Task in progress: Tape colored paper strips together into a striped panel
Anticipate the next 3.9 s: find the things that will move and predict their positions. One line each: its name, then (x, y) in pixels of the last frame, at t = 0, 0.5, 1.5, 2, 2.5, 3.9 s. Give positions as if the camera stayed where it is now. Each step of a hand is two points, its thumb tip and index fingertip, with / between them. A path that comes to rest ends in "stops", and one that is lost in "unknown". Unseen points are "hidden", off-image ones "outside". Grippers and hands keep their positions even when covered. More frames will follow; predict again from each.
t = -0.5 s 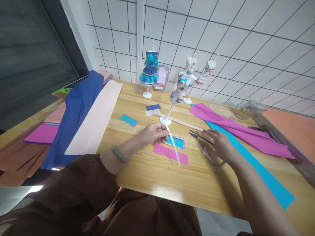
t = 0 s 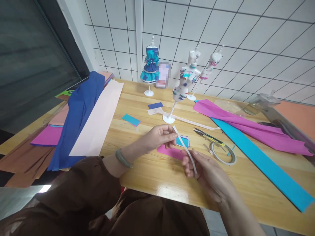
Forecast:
white double-sided tape strip: (186, 149) (186, 146) (187, 153) (184, 147) (183, 153) (178, 156)
left hand: (180, 136)/(175, 138) (175, 131)/(177, 133) (178, 142)/(175, 140) (176, 144)/(172, 146) (174, 144)/(169, 147) (162, 149)/(158, 150)
right hand: (191, 150)/(182, 154) (199, 161)/(196, 166) (200, 171)/(196, 169) (199, 166)/(194, 158) (197, 164)/(196, 170) (195, 164)/(195, 170)

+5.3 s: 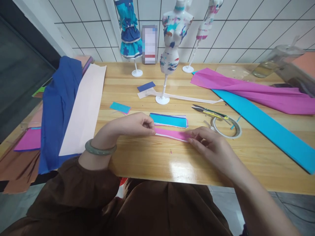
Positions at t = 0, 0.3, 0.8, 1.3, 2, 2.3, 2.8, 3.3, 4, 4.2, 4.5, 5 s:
white double-sided tape strip: (171, 137) (169, 139) (172, 145) (169, 143) (173, 143) (173, 143) (171, 143) stops
magenta paper strip: (171, 134) (169, 136) (171, 137) (170, 136) (173, 143) (173, 142) (172, 140) stops
left hand: (154, 134)/(150, 136) (149, 135)/(147, 137) (155, 139)/(152, 141) (153, 137)/(150, 139) (154, 140)/(150, 141) (154, 139)/(150, 140) (150, 135)/(148, 137) (147, 137)/(141, 135) (147, 137)/(141, 132) stops
right hand: (190, 139)/(185, 136) (187, 136)/(180, 135) (189, 133)/(183, 135) (191, 142)/(184, 138) (194, 149)/(190, 150) (191, 149)/(189, 146) (190, 150)/(190, 155) (188, 150)/(187, 150) (187, 147)/(188, 142) stops

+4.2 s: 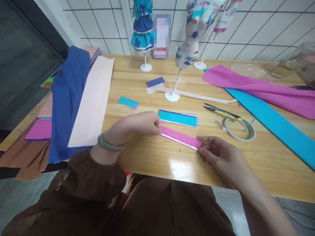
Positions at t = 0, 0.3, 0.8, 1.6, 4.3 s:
white double-sided tape strip: (179, 142) (179, 142) (179, 142) (178, 142) (186, 152)
magenta paper strip: (180, 138) (180, 138) (180, 138) (179, 138) (187, 146)
left hand: (156, 134)/(152, 127) (155, 134)/(152, 127) (154, 133)/(151, 127) (155, 133)/(152, 129) (170, 117)/(151, 118)
right hand: (199, 147)/(198, 141) (198, 147)/(198, 142) (198, 147)/(197, 141) (198, 148)/(196, 140) (169, 148)/(166, 139)

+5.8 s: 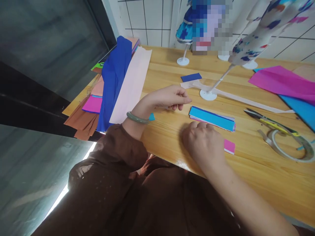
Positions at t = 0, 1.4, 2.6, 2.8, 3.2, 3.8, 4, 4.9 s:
small turquoise paper piece: (152, 117) (188, 81) (151, 80) (149, 79) (153, 70) hidden hidden (144, 81)
small navy paper piece: (191, 77) (198, 74) (155, 71) (152, 71) (160, 62) hidden hidden (155, 65)
small pale pink paper piece: (189, 85) (195, 84) hidden hidden hidden hidden hidden hidden
left hand: (194, 104)/(188, 100) (191, 84)/(189, 82) (152, 80)/(148, 77) (149, 80)/(145, 81) (154, 71)/(153, 73) (146, 70)/(150, 69) (145, 71)/(150, 66) (143, 80)/(139, 75)
right hand: (195, 131)/(191, 136) (234, 129)/(228, 129) (230, 131)/(224, 132) (228, 132)/(223, 131) (228, 129)/(222, 131) (228, 128)/(222, 131) (229, 127)/(222, 131) (232, 128)/(223, 131)

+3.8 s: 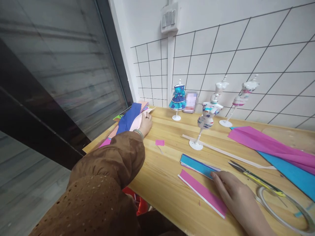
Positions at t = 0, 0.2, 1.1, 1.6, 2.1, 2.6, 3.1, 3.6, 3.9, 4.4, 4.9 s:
left hand: (150, 122)/(153, 121) (150, 123)/(153, 119) (148, 128)/(145, 124) (149, 130)/(147, 126) (147, 132)/(146, 127) (145, 130)/(145, 130) (147, 137)/(145, 133) (147, 137)/(145, 134) (147, 132)/(145, 131) (147, 131)/(145, 126) (178, 142)/(177, 144)
right hand: (213, 178)/(212, 181) (213, 177)/(212, 181) (215, 177)/(212, 181) (214, 177)/(212, 181) (213, 177)/(213, 185) (212, 177)/(210, 182) (214, 177)/(213, 184) (214, 177)/(213, 183) (214, 177)/(213, 183) (215, 177)/(215, 185) (209, 188)/(207, 187)

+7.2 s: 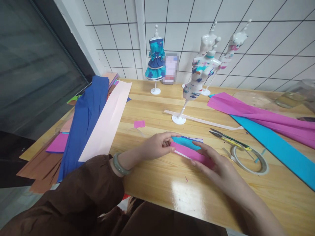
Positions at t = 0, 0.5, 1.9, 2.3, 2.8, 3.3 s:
white double-sided tape strip: (184, 155) (187, 149) (194, 149) stops
magenta paper strip: (190, 154) (190, 145) (191, 145) stops
left hand: (176, 150)/(181, 138) (177, 145)/(176, 134) (180, 157)/(184, 143) (179, 159)/(185, 142) (176, 157)/(186, 141) (176, 155)/(185, 141)
right hand: (194, 161)/(192, 144) (205, 149)/(208, 137) (182, 161)/(180, 164) (183, 158)/(183, 164) (182, 158)/(180, 162) (183, 157)/(181, 162)

